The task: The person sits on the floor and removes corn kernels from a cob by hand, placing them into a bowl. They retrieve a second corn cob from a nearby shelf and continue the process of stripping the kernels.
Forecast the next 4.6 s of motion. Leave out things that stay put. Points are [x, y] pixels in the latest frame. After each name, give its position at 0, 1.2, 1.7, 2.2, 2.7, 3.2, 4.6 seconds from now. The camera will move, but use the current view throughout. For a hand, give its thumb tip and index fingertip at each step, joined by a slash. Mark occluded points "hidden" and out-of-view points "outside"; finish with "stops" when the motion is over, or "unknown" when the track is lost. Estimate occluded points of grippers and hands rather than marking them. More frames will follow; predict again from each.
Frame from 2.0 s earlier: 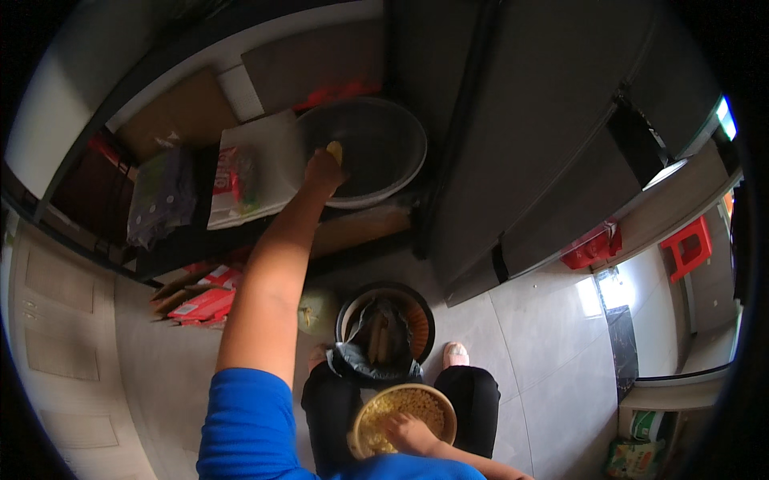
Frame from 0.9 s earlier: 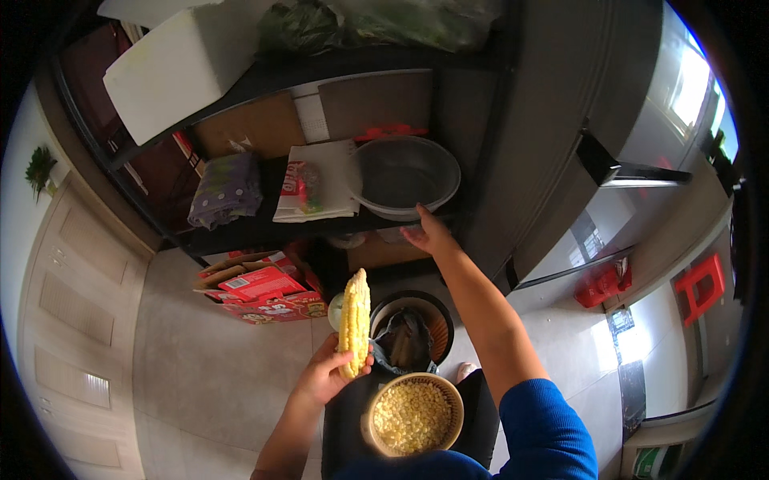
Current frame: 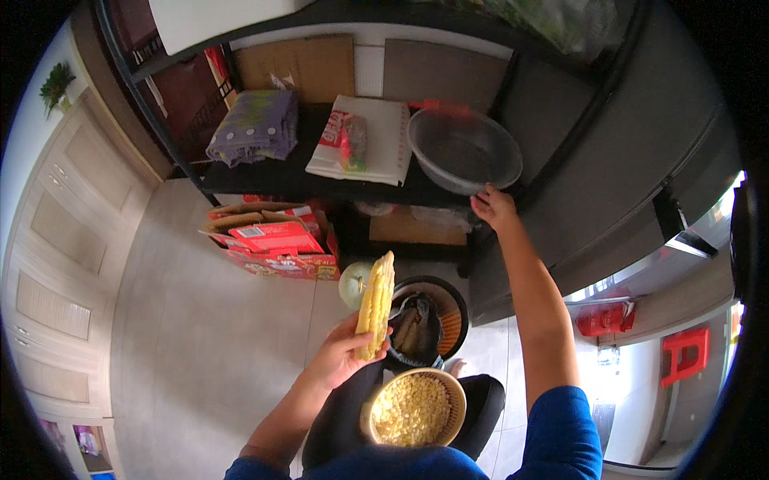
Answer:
yellow corn cob: [376, 306] [450, 340] [453, 353] [457, 357] [460, 359] [460, 361] [440, 384]
small red and green plastic packet: [353, 142] [293, 116] [304, 149] stops
white padded bag with red logo: [363, 140] [363, 140] [364, 132] [349, 125] [317, 127] [267, 164] [368, 147]
left hand: [373, 337]/[381, 311] [299, 143]/[289, 122] [338, 162]/[342, 155] [315, 124]/[313, 124] [263, 138]/[266, 133] [202, 188]/[202, 174] [429, 391]/[431, 355]
right hand: [485, 186]/[482, 191] [459, 330]/[443, 332] [462, 345]/[450, 343] [466, 348]/[454, 346] [468, 351]/[457, 347] [470, 347]/[455, 346] [424, 405]/[442, 374]

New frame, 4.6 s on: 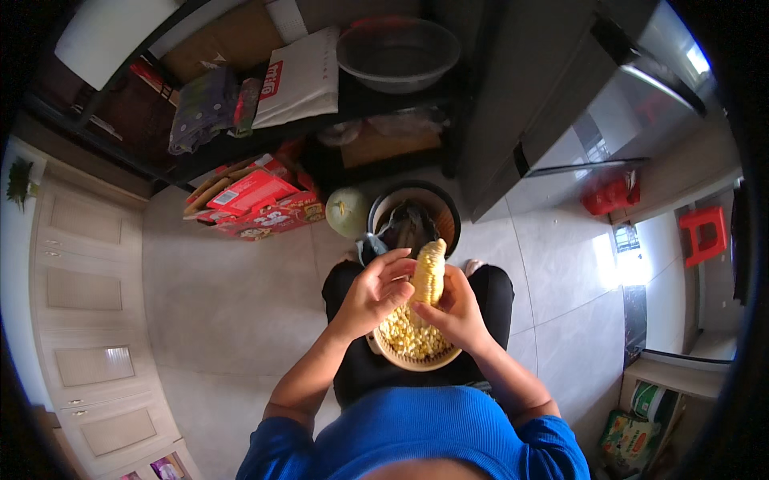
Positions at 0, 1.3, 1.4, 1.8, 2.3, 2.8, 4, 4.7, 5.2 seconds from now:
yellow corn cob: [427, 278] [431, 305] [429, 308] [415, 315] [442, 330] [444, 330] [431, 345] [412, 310] [418, 302]
left hand: [410, 285]/[406, 249] [417, 335]/[432, 293] [424, 330]/[425, 283] [407, 319]/[407, 287] [337, 328]/[428, 303] [442, 330]/[439, 310] [420, 319]/[444, 327] [411, 319]/[414, 281] [431, 307]/[424, 285]
right hand: [415, 304]/[427, 268] [479, 308]/[475, 296] [472, 320]/[471, 301] [457, 352]/[455, 316] [490, 327]/[484, 297] [475, 321]/[465, 293] [462, 326]/[449, 299] [451, 334]/[454, 315] [441, 346]/[449, 323]

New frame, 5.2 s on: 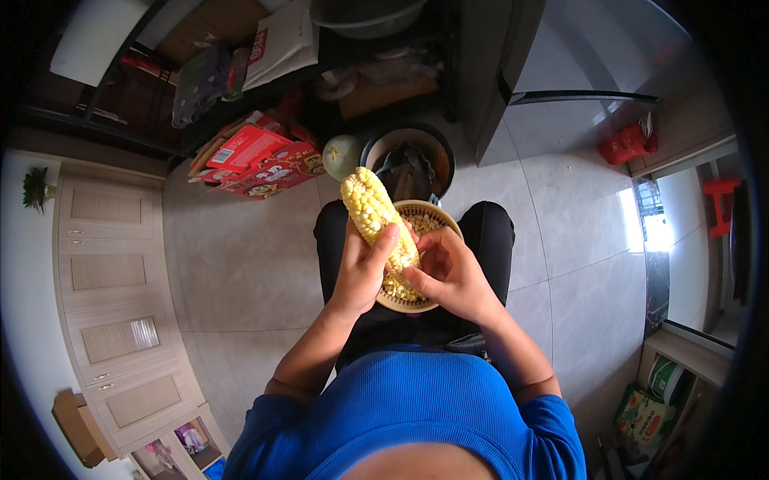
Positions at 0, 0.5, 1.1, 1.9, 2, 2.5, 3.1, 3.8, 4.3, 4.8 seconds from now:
yellow corn cob: [381, 226] [382, 224] [375, 222] [361, 220] [362, 221] [368, 222] [359, 219] [364, 219] [347, 226] [340, 228]
left hand: [391, 228]/[388, 208] [387, 214]/[387, 201] [360, 204]/[375, 198] [361, 202]/[364, 198] [361, 202]/[364, 199] [362, 200]/[373, 203] [364, 204]/[359, 196] [366, 201]/[370, 199] [333, 210]/[344, 207] [327, 213]/[337, 210]
right hand: [410, 276]/[420, 251] [420, 272]/[418, 243] [435, 266]/[428, 238] [419, 264]/[417, 254] [417, 264]/[415, 255] [422, 258]/[416, 251] [415, 261]/[418, 253] [417, 262]/[413, 254] [424, 267]/[416, 257] [401, 178]/[403, 175]

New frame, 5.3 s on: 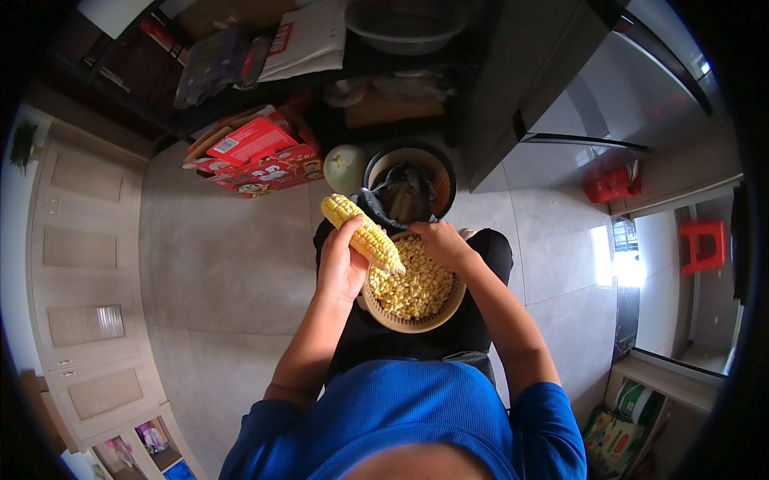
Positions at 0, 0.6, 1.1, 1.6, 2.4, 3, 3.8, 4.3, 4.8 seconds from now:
yellow corn cob: [362, 234] [388, 231] [392, 233] [396, 235] [391, 233] [393, 232] [368, 226] [348, 212] [364, 205]
left hand: [356, 217]/[363, 214] [394, 221]/[391, 211] [403, 221]/[396, 214] [400, 209]/[400, 217] [399, 210]/[398, 214] [401, 208]/[398, 213] [369, 202]/[365, 204] [346, 191]/[345, 196] [371, 184]/[367, 187]
right hand: [428, 240]/[410, 227] [423, 276]/[423, 261] [425, 276]/[422, 262] [436, 279]/[437, 262] [438, 275]/[440, 269] [449, 259]/[449, 253] [449, 206]/[455, 204] [405, 201]/[402, 191] [414, 242]/[419, 232]

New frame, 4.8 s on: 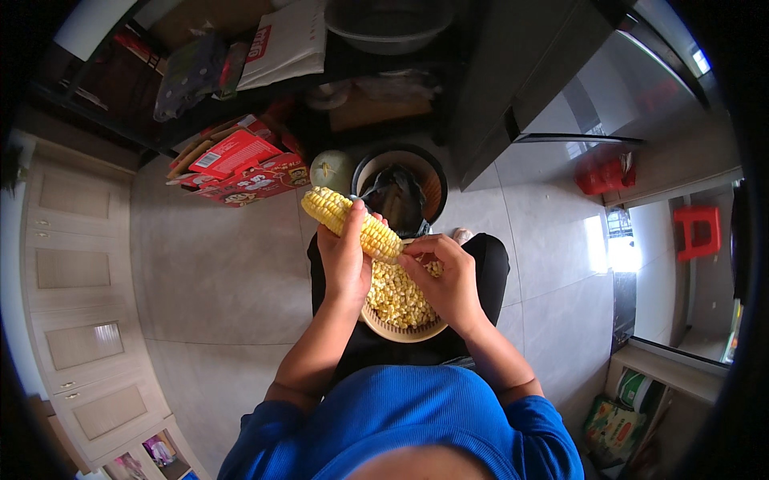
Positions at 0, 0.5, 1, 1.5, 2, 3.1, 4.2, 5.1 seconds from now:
yellow corn cob: [352, 224] [359, 233] [366, 241] [364, 241] [361, 241] [339, 215] [372, 226] [377, 229]
left hand: [358, 202]/[354, 204] [363, 208]/[360, 209] [362, 215]/[365, 218] [364, 217]/[366, 220] [361, 218]/[365, 221] [333, 198]/[344, 196] [367, 201]/[374, 204] [395, 223]/[393, 211]
right hand: [406, 261]/[411, 250] [416, 269]/[418, 262] [434, 271]/[430, 264] [416, 283]/[419, 271] [415, 274]/[417, 264] [396, 244]/[394, 232] [422, 262]/[422, 245] [428, 270]/[425, 258]

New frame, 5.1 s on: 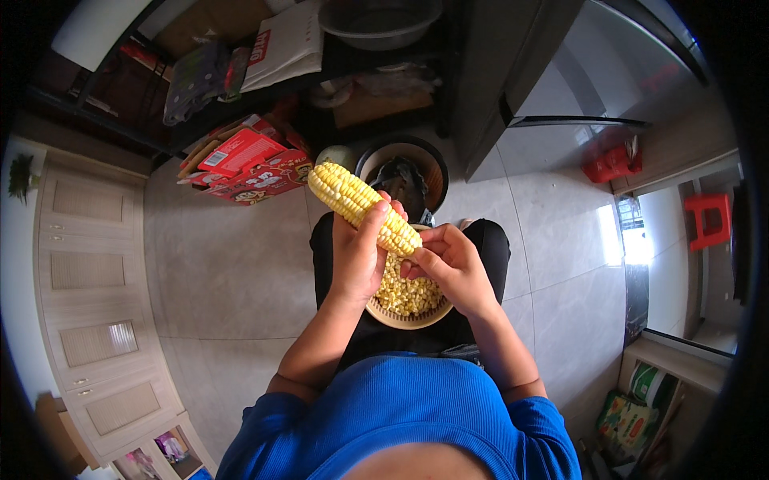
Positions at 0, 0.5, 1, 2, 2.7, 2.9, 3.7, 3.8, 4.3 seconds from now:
yellow corn cob: [365, 210] [366, 215] [394, 209] [420, 248] [404, 274] [410, 258] [366, 206] stops
left hand: [381, 203]/[380, 193] [380, 205]/[380, 199] [365, 210]/[376, 186] [425, 268]/[422, 231] [425, 287]/[419, 237] [424, 281]/[414, 231] [348, 192]/[365, 176] [360, 188]/[363, 177] [378, 191]/[373, 183]
right hand: [417, 249]/[416, 239] [418, 251]/[416, 241] [463, 229]/[445, 227] [456, 230]/[450, 233] [433, 249]/[429, 226] [439, 248]/[434, 221] [413, 256]/[416, 231] [407, 258]/[411, 230] [409, 252]/[407, 236]

